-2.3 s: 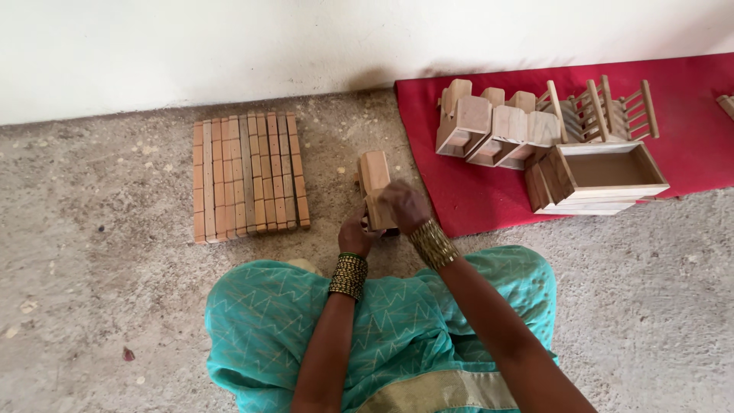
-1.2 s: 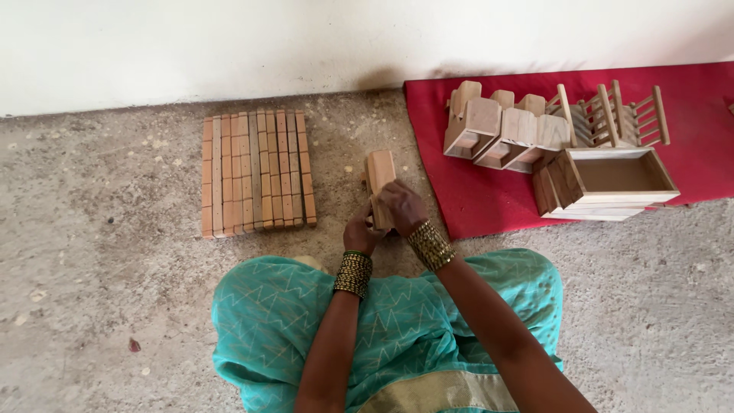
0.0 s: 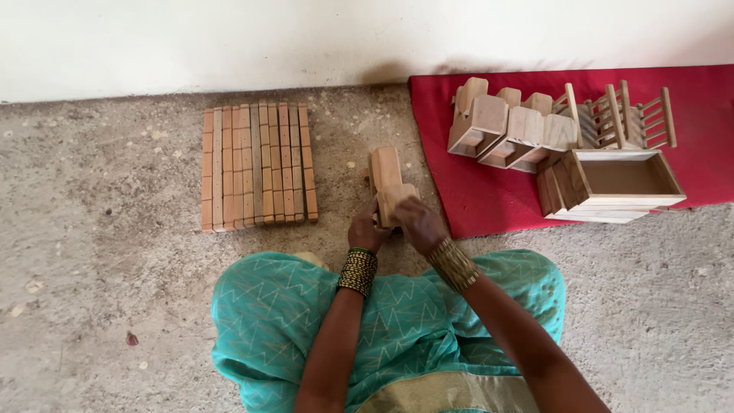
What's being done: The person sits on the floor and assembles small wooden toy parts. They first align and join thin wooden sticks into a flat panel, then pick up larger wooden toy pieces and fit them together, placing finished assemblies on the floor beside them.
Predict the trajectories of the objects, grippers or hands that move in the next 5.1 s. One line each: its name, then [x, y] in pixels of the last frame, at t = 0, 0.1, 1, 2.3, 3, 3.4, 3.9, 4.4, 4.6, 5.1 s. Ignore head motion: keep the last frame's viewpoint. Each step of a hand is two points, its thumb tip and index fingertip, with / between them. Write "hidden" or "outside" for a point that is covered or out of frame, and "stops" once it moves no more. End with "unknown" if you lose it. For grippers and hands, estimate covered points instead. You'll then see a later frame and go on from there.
wooden toy truck body: [391, 189] [392, 190] [394, 188] [385, 183] [385, 182] [376, 182] [379, 189] stops
small piece of sandpaper: [395, 217] [403, 222] [420, 186] [385, 193] [418, 197] [418, 203] [389, 214] [392, 210] [402, 198] [397, 200]
left hand: [396, 224]/[378, 193] [392, 227]/[380, 193] [397, 217]/[381, 186] [399, 224]/[379, 186] [396, 209]/[395, 174] [382, 206]/[358, 168] [387, 219]/[360, 180] [389, 219]/[357, 183] stops
right hand: [395, 213]/[392, 213] [405, 218]/[397, 219] [414, 179]/[414, 176] [386, 191]/[384, 188] [410, 191]/[408, 186] [410, 196]/[407, 191] [386, 213]/[384, 208] [391, 205]/[388, 201] [398, 189]/[396, 187] [394, 194]/[392, 193]

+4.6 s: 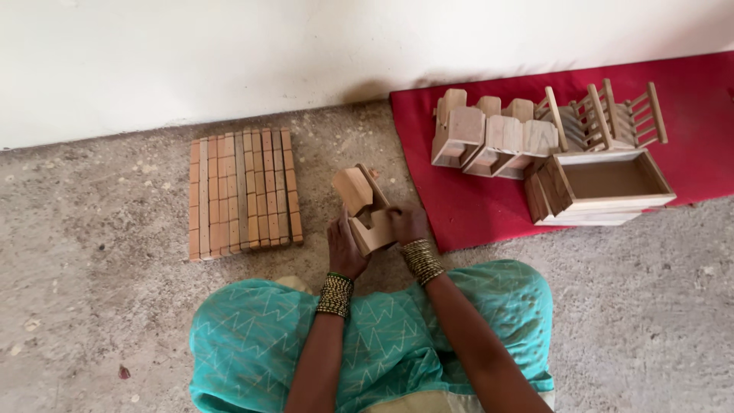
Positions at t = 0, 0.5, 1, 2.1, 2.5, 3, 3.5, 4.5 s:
wooden toy truck body: [365, 209] [363, 207] [364, 206] [374, 205] [374, 214] [371, 220] [391, 222] [399, 225]
small piece of sandpaper: [392, 213] [387, 216] [385, 223] [435, 201] [412, 213] [407, 223] [362, 236] [367, 233]
left hand: [378, 235]/[344, 202] [377, 237]/[343, 202] [381, 238]/[342, 198] [352, 223]/[369, 198] [351, 237]/[361, 204] [328, 196]/[319, 196] [350, 213]/[353, 198] [355, 222]/[357, 202]
right hand: [387, 204]/[386, 203] [384, 210]/[382, 209] [381, 216]/[380, 215] [427, 196]/[427, 190] [409, 211]/[408, 211] [401, 220]/[400, 219] [367, 239]/[363, 234] [376, 239]/[368, 228]

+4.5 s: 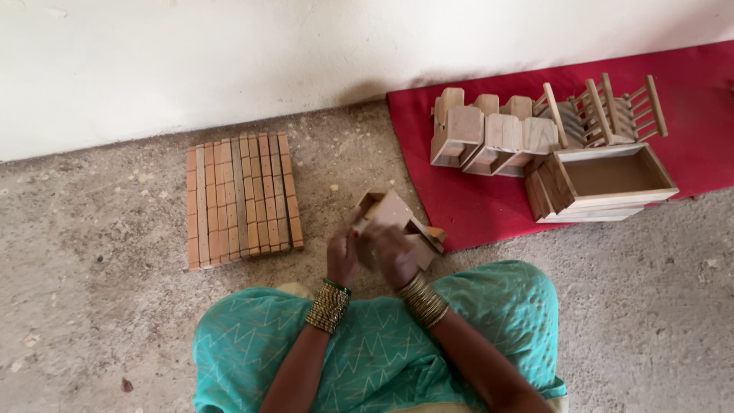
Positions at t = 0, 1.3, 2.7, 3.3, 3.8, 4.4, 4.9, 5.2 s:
wooden toy truck body: [399, 227] [380, 224] [393, 232] [384, 232] [380, 230] [371, 243] stops
small piece of sandpaper: [367, 235] [402, 219] [440, 233] [449, 217] [427, 220] [410, 215] stops
left hand: [355, 225]/[356, 204] [360, 228]/[349, 209] [388, 267]/[365, 209] [373, 240]/[347, 230] [358, 231]/[353, 242] [341, 225]/[337, 243] [345, 221]/[338, 242] [345, 222]/[345, 230]
right hand: [377, 241]/[368, 230] [404, 220]/[402, 217] [436, 230]/[432, 228] [443, 213]/[442, 208] [424, 216]/[421, 210] [411, 215]/[406, 209] stops

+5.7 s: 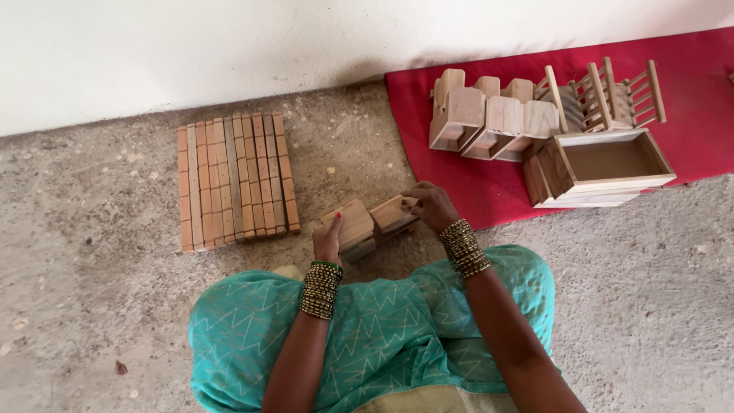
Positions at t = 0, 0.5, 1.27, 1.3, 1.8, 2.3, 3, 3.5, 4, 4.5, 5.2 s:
wooden toy truck body: [367, 225] [367, 224] [367, 223] [368, 223] [367, 223] [369, 220] [370, 218] [381, 211] [368, 226] stops
small piece of sandpaper: [409, 203] [404, 203] [406, 203] [409, 201] [411, 196] [409, 195] [385, 204] [431, 198] [420, 194] [407, 202] [418, 202]
left hand: [339, 209]/[332, 228] [338, 209]/[337, 221] [339, 207]/[330, 228] [339, 208]/[327, 231] [336, 203]/[332, 225] [339, 200]/[334, 224] [338, 198]/[335, 223] [360, 209]/[349, 204] [341, 206]/[346, 198] stops
right hand: [407, 209]/[401, 193] [396, 207]/[398, 205] [402, 205]/[404, 200] [403, 204]/[405, 200] [407, 196]/[411, 195] [403, 194]/[404, 191] [380, 199]/[382, 202] [427, 188]/[429, 185] [416, 184]/[418, 181] [406, 191]/[405, 191] [419, 190]/[417, 193]

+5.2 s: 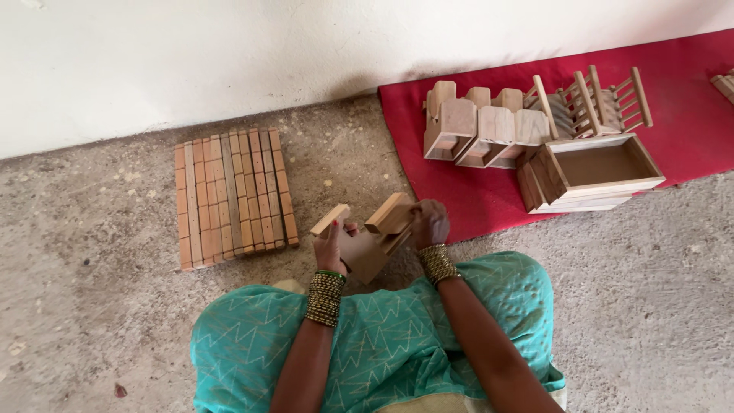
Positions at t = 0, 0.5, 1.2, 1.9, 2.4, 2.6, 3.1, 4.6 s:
wooden toy truck body: [366, 236] [368, 239] [374, 225] [119, 211] [133, 217] stops
wooden toy truck body: [450, 122] [450, 122] [450, 122] [450, 122] [450, 122] [450, 122] [450, 122] [373, 212]
small piece of sandpaper: [414, 212] [430, 211] [437, 218] [435, 210] [439, 213] [438, 212] [479, 193] [386, 210]
left hand: [336, 216]/[343, 215] [323, 220]/[343, 217] [345, 214]/[348, 207] [99, 210]/[85, 208] [116, 222]/[111, 216] [117, 212]/[119, 213] [302, 148]/[304, 148] [339, 215]/[346, 214]
right hand: [415, 200]/[413, 203] [422, 205]/[422, 202] [427, 203]/[426, 200] [427, 199]/[425, 195] [431, 205]/[429, 200] [432, 204]/[430, 200] [472, 190]/[470, 185] [386, 208]/[383, 203]

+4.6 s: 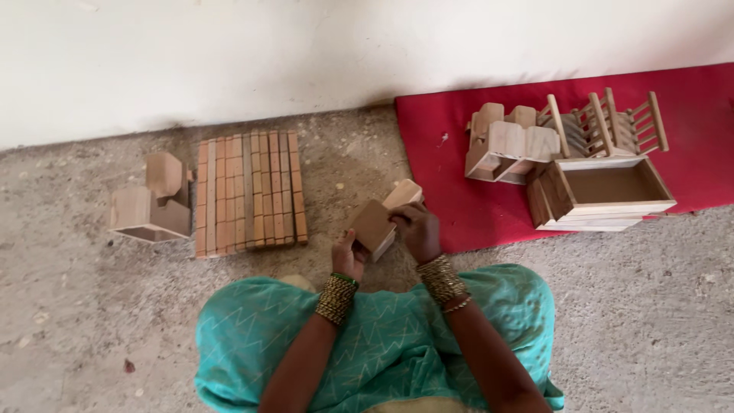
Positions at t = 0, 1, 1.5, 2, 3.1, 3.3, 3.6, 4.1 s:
small piece of sandpaper: [397, 218] [368, 238] [367, 239] [367, 235] [414, 243] [411, 243] [423, 236] [421, 232]
left hand: [351, 219]/[358, 219] [353, 212]/[363, 222] [355, 214]/[366, 228] [353, 220]/[367, 221] [376, 246]/[354, 208] [378, 239]/[396, 203] [371, 223]/[365, 209] [384, 237]/[358, 203]
right hand: [396, 216]/[394, 210] [373, 233]/[370, 225] [366, 226]/[367, 225] [369, 226]/[367, 221] [406, 235]/[405, 232] [403, 235]/[402, 230] [418, 226]/[416, 220] [414, 227]/[414, 223]

